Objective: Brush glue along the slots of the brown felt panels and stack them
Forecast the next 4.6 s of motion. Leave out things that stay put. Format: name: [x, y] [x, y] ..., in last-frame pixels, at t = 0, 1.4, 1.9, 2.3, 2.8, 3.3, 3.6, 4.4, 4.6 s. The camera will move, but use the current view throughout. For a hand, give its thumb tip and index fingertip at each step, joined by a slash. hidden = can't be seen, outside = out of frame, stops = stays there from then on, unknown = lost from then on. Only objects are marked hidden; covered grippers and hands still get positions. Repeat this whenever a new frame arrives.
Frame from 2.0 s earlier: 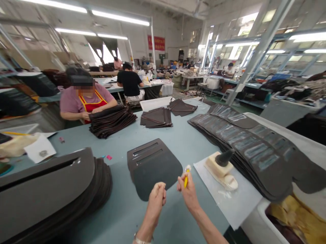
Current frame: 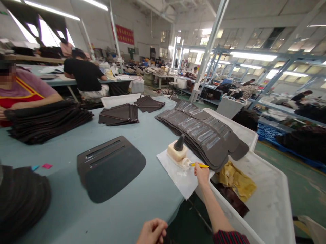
yellow-handled glue brush: [199, 165] hidden outside outside hidden outside outside outside hidden

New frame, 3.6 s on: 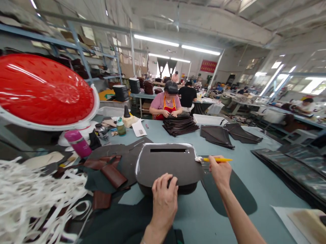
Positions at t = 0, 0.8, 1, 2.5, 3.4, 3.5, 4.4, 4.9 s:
yellow-handled glue brush: [213, 160] [231, 196] [173, 156] [217, 167] [241, 179] [245, 181] [261, 186] [258, 187]
slotted brown felt panel: [168, 165] [168, 165] [168, 165] [170, 167] [234, 165] [274, 187] [236, 196] [232, 194]
left hand: [174, 187]/[178, 179] [156, 171]/[158, 166] [162, 176]/[161, 169] [202, 159]/[196, 161] [286, 182]/[269, 168] [280, 188]/[265, 176] [224, 200]/[219, 205] [217, 198]/[214, 203]
right hand: [212, 157]/[211, 161] [222, 187]/[223, 189] [172, 156]/[171, 156] [213, 165]/[208, 163] [236, 174]/[227, 172] unknown

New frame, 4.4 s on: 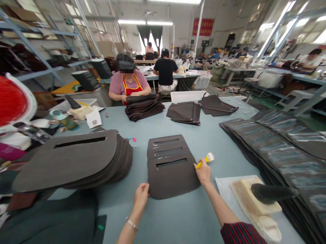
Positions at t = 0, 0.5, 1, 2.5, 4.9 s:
yellow-handled glue brush: [205, 161] [204, 162] [205, 161] [200, 156] [164, 209]
slotted brown felt panel: [173, 175] [173, 173] [175, 173] [175, 173] [171, 160]
dark green fabric panel: [53, 220] [53, 220] [53, 220] [53, 220] [139, 217]
left hand: [150, 182]/[150, 187] [151, 180]/[150, 184] [150, 182]/[149, 182] [154, 176]/[154, 174] [148, 224]/[148, 218]
right hand: [196, 164]/[198, 162] [197, 164]/[199, 162] [197, 163]/[199, 162] [197, 163]/[194, 159] [153, 230]/[157, 219]

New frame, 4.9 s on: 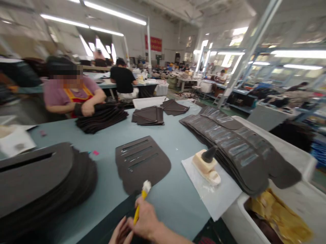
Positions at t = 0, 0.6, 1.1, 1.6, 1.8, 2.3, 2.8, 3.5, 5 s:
yellow-handled glue brush: [142, 200] [160, 193] [173, 159] [151, 155] [137, 152] outside [26, 144] [40, 188] outside
dark green fabric panel: [116, 224] [131, 230] [150, 182] [143, 180] [129, 183] stops
left hand: [127, 219]/[126, 217] outside [125, 185]/[123, 180] [109, 188]/[107, 180] [39, 207]/[37, 197] outside outside outside outside
right hand: [134, 223]/[136, 211] [157, 199]/[155, 200] [171, 165]/[168, 163] unknown

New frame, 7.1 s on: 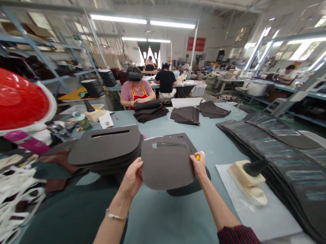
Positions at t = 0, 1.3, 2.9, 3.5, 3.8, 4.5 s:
yellow-handled glue brush: [199, 157] [211, 162] hidden [165, 186] [176, 185] [215, 167]
slotted brown felt panel: [167, 163] [187, 173] stops
dark green fabric panel: [71, 217] [71, 217] [83, 228] [153, 222] [155, 221] [191, 188]
left hand: [144, 163]/[147, 161] [164, 177]/[163, 177] [129, 194]/[124, 189] [142, 215]/[138, 210] [132, 222]/[130, 224] [173, 186]/[171, 181]
right hand: [191, 156]/[194, 155] [206, 165]/[206, 164] unknown

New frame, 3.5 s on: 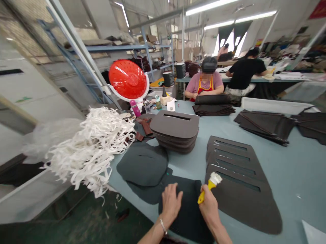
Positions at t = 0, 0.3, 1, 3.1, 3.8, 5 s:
yellow-handled glue brush: [209, 187] [222, 196] [302, 222] hidden [164, 104] [181, 128]
dark green fabric panel: [186, 207] [189, 208] [243, 214] [194, 155] stops
left hand: [181, 194]/[179, 187] [172, 192]/[170, 192] [216, 193]/[215, 187] [163, 136]/[164, 132] [158, 130]/[161, 126] [151, 118]/[155, 118]
right hand: [202, 196]/[200, 193] [220, 207]/[214, 201] [286, 221]/[282, 217] unknown

